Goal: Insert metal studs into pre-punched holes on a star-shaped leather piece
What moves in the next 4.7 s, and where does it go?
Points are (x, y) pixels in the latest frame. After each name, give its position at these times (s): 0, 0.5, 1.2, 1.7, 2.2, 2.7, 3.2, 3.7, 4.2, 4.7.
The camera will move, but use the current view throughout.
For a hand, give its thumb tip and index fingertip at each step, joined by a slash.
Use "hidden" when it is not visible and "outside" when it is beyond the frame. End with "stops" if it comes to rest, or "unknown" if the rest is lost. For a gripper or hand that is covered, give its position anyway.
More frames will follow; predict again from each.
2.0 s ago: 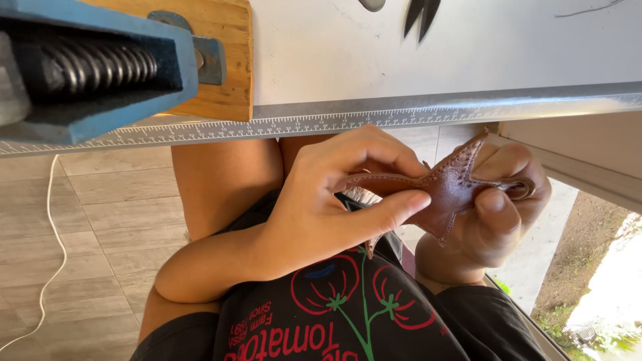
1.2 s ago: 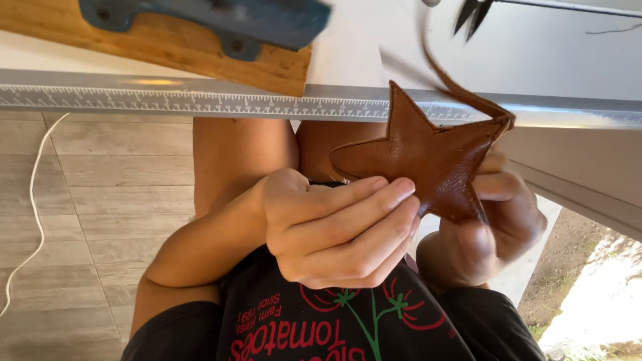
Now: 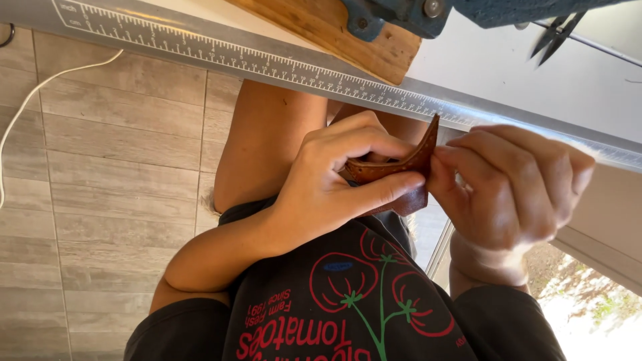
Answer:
brown leather star with strap: (409, 175) (424, 179) (445, 187) (561, 235) (543, 287) (82, 223) hidden hidden hidden hidden
left hand: (420, 180)/(414, 163) (430, 176)/(432, 158) (455, 171)/(457, 158) (585, 236)/(590, 227) (551, 265)/(546, 245) (41, 181)/(40, 166) unknown
right hand: (433, 143)/(445, 149) (459, 151)/(459, 152) (529, 152)/(512, 158) (609, 211)/(596, 201) (623, 259)/(629, 239) outside/(45, 151) unknown

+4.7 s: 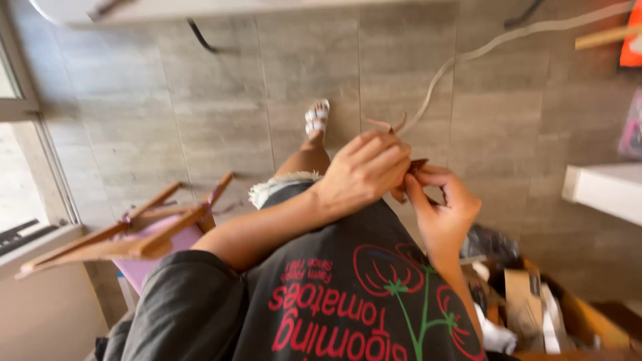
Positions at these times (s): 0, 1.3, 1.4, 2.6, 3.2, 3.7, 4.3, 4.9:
brown leather star with strap: (406, 175) outside outside outside outside outside outside outside
left hand: (409, 162)/(407, 160) outside outside outside outside outside outside outside
right hand: (406, 172)/(417, 177) outside outside outside outside outside outside outside

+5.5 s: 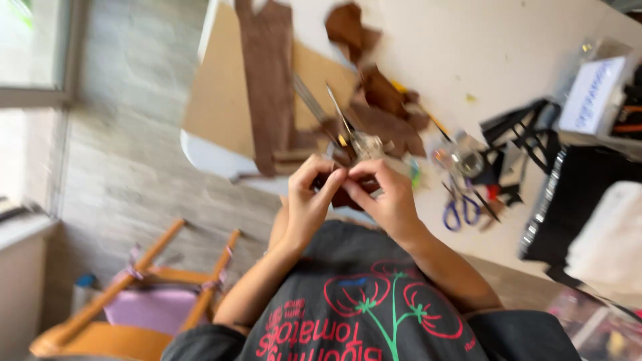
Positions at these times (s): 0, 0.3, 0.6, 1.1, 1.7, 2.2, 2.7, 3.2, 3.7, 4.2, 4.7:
brown leather star with strap: (343, 189) (269, 130) (260, 120) (259, 120) (271, 102) (268, 229) outside outside outside outside outside
black-handled awl tool: hidden hidden hidden hidden outside (311, 205) outside outside outside outside outside
left hand: (339, 168)/(341, 172) (256, 103)/(256, 117) (250, 96)/(242, 106) (251, 96)/(252, 107) (254, 77)/(263, 81) (239, 221)/(241, 207) outside outside outside outside outside
right hand: (341, 182)/(351, 172) outside outside (330, 4)/outside outside (309, 218)/(320, 181) outside outside outside outside outside

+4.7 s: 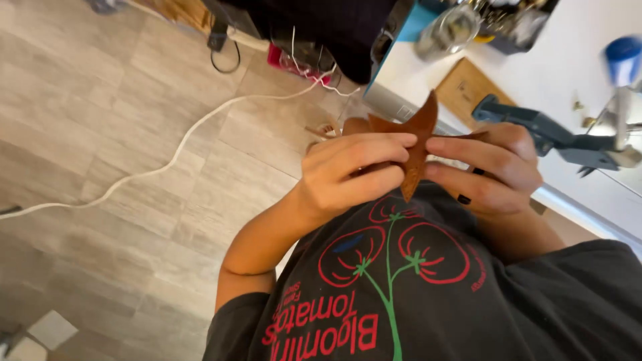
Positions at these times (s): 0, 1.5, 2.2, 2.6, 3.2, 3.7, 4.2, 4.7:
brown leather star with strap: (413, 142) (513, 205) (535, 203) (546, 191) (619, 199) (619, 183) (635, 167) outside
black-handled awl tool: (471, 180) (564, 212) (563, 207) (598, 212) outside (632, 208) outside outside
left hand: (401, 171)/(400, 164) (522, 218)/(524, 199) (544, 209)/(540, 202) (545, 187)/(545, 178) (609, 203)/(604, 184) (605, 187)/(615, 173) (626, 161)/(624, 156) (635, 168)/outside
right hand: (455, 175)/(427, 167) (520, 198)/(542, 203) (554, 198)/(548, 200) unknown

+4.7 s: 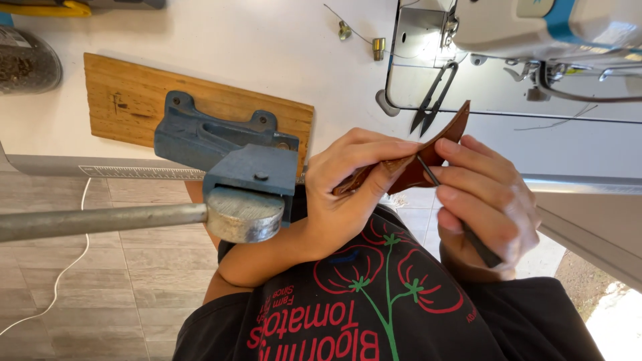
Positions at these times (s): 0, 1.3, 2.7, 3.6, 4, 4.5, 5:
brown leather star with strap: (416, 162) (407, 291) (362, 238) (314, 187) (340, 197) (414, 153) (400, 164)
black-handled awl tool: (457, 214) hidden hidden (418, 198) (455, 162) (485, 123) (520, 159)
left hand: (400, 162)/(410, 148) (391, 308)/(397, 326) (346, 245)/(341, 232) (296, 184)/(297, 170) (325, 180)/(323, 186) (414, 155)/(403, 133) (418, 165)/(402, 148)
right hand: (448, 222)/(449, 197) (406, 287)/(412, 291) (432, 134)/(446, 101) (391, 187)/(371, 165) (436, 142)/(458, 120) (493, 129)/(503, 120) (518, 168)/(515, 148)

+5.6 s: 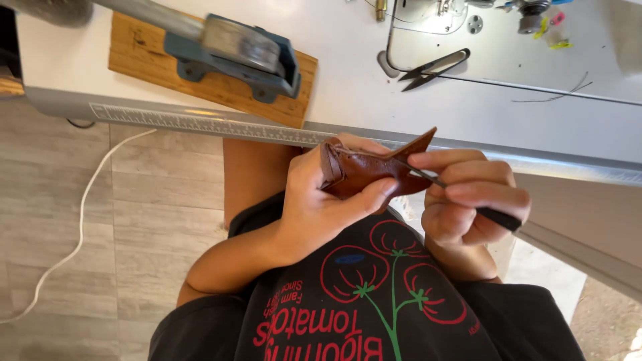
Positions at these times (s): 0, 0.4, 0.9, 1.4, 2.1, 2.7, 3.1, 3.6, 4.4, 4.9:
brown leather star with strap: (373, 172) (305, 176) (289, 172) (332, 226) (376, 218) (340, 179) (340, 161) (335, 163) (340, 170) (341, 184)
black-handled awl tool: (459, 196) (370, 220) (359, 238) (417, 213) (435, 191) (454, 125) (392, 204) (380, 210) hidden hidden
left hand: (392, 182)/(382, 153) (316, 192)/(314, 165) (299, 179)/(311, 147) (347, 237)/(350, 215) (393, 220)/(380, 205) (329, 178)/(334, 167) (337, 164)/(343, 144) (334, 169)/(338, 151) (317, 193)/(323, 193) (301, 207)/(298, 206)
right hand: (468, 210)/(462, 191) (369, 231)/(378, 220) (349, 254)/(376, 224) (366, 226)/(414, 223) (399, 215)/(430, 197) (447, 117)/(440, 101) (390, 218)/(410, 206) (368, 226)/(400, 217) (378, 193)/(384, 181) (380, 217)/(371, 193)

